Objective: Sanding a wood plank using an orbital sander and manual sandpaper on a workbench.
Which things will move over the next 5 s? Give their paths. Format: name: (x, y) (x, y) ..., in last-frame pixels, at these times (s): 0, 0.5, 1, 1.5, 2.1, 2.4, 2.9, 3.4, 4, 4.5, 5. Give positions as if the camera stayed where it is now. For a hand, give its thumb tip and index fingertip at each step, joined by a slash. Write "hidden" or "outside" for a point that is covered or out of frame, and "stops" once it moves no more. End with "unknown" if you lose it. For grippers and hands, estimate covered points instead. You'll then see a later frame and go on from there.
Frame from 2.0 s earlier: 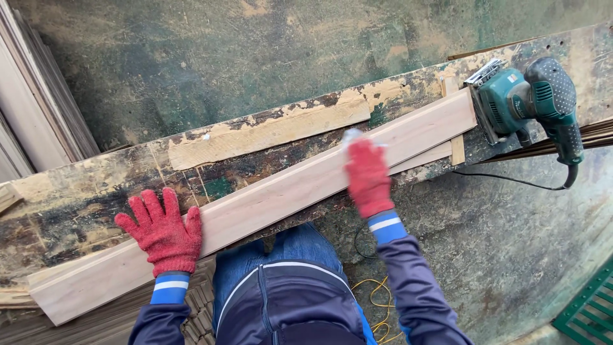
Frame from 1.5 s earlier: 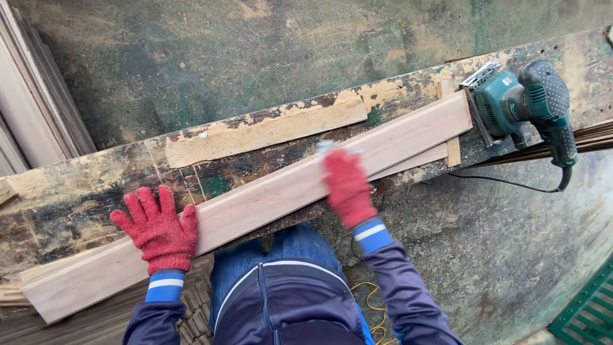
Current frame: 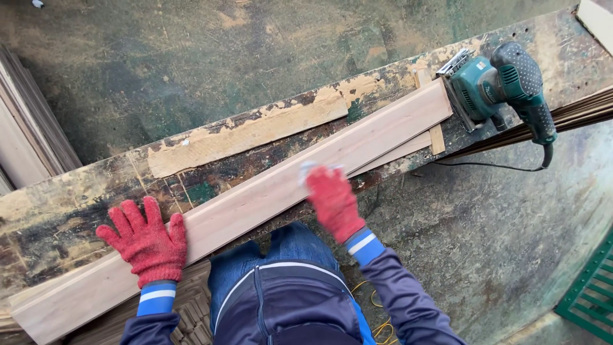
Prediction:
long pale wood plank: (235, 212) (238, 210) (232, 214) (263, 194) (278, 184) stops
folded piece of sandpaper: (318, 172) (263, 199) (370, 130) (433, 93) (434, 106) (393, 133) (433, 119) (392, 137) (438, 110) (388, 133) (360, 153)
left hand: (178, 214)/(147, 198) (179, 215)/(148, 198) (191, 205)/(164, 185) (280, 167)/(252, 150) (272, 172)/(255, 171) stops
right hand: (314, 190)/(311, 172) (260, 223)/(251, 202) (349, 149)/(360, 129) (406, 111)/(414, 95) (408, 129)/(420, 108) (384, 155)/(387, 135) (410, 140)/(418, 124) (387, 151)/(393, 132) (418, 127)/(424, 114) (377, 155)/(382, 145) (356, 165)/(359, 147)

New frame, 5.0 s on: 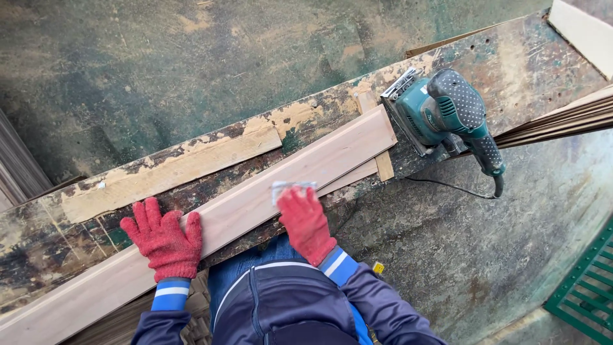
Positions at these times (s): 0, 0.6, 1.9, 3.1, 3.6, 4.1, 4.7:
long pale wood plank: (201, 229) (202, 230) (198, 232) (197, 243) (45, 278) outside (100, 296)
folded piece of sandpaper: (292, 191) (350, 157) (342, 135) (345, 189) (356, 256) (353, 308) (378, 279)
left hand: (198, 214)/(177, 217) (194, 218)/(176, 217) (193, 217)/(175, 216) (218, 245)/(201, 231) (66, 321)/(46, 318) outside (83, 319)/(109, 298)
right hand: (289, 203)/(290, 186) (338, 173)/(337, 161) (332, 148)/(335, 141) (355, 206)/(350, 193) (367, 269)/(363, 255) (366, 317)/(361, 303) (389, 288)/(385, 274)

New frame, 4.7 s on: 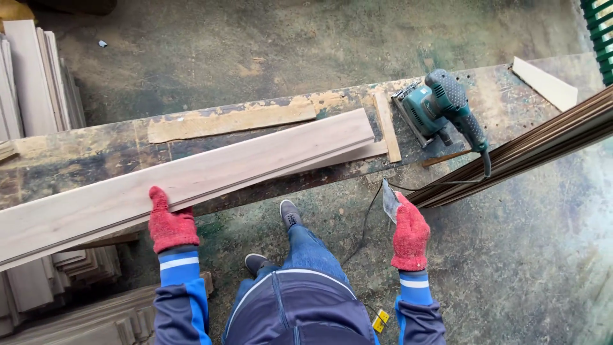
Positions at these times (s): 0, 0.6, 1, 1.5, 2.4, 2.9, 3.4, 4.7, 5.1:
long pale wood plank: (158, 189) (201, 183) (214, 173) (211, 175) (132, 194) (65, 209) (61, 211) (100, 196) (124, 194)
folded piece of sandpaper: (391, 201) (380, 124) (303, 126) (225, 190) (96, 236) (33, 260) (40, 260) (16, 264) (168, 203)
left hand: (147, 192)/(161, 197) (212, 163)/(226, 184) (226, 179)/(241, 203) (220, 195)/(223, 197) outside outside outside/(6, 258) (2, 242)/(8, 259) (17, 240)/outside
right hand: (400, 208)/(396, 197) (390, 126)/(385, 118) (315, 125)/(307, 120) (236, 189)/(227, 145) (91, 237)/(93, 231) (34, 265)/(37, 256) (42, 265)/(38, 256) (22, 269)/(21, 259) (166, 207)/(162, 201)

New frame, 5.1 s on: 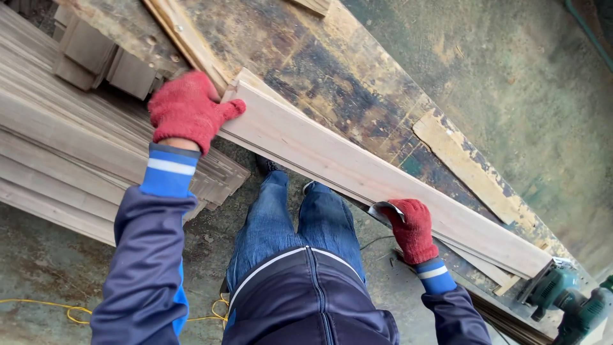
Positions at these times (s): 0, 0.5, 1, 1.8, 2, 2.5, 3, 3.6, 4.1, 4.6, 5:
long pale wood plank: (378, 184) (391, 183) (394, 187) (395, 185) (394, 187) (396, 192) (441, 209) (447, 215) (449, 217) (459, 221) (466, 226)
folded piece of sandpaper: (385, 212) (373, 199) (439, 233) (422, 226) (381, 208) (453, 243) (451, 239) (455, 245) (507, 270) (462, 246) (526, 275)
left hand: (241, 106)/(204, 98) (360, 123)/(349, 79) (354, 122)/(351, 81) (356, 123)/(348, 83) (354, 123)/(347, 83) (377, 132)/(385, 103) (464, 199)/(463, 174) (465, 201)/(461, 176) (477, 209)/(471, 202) (487, 210)/(472, 208) (486, 210)/(472, 210)
right hand: (378, 210)/(381, 203) (367, 202)/(373, 192) (434, 233)/(439, 224) (422, 229)/(426, 219) (390, 211)/(392, 203) (454, 244)/(460, 238) (456, 237)/(457, 237) (460, 243)/(464, 242) (505, 267)/(511, 265) (469, 243)/(472, 245) (524, 271)/(525, 271)

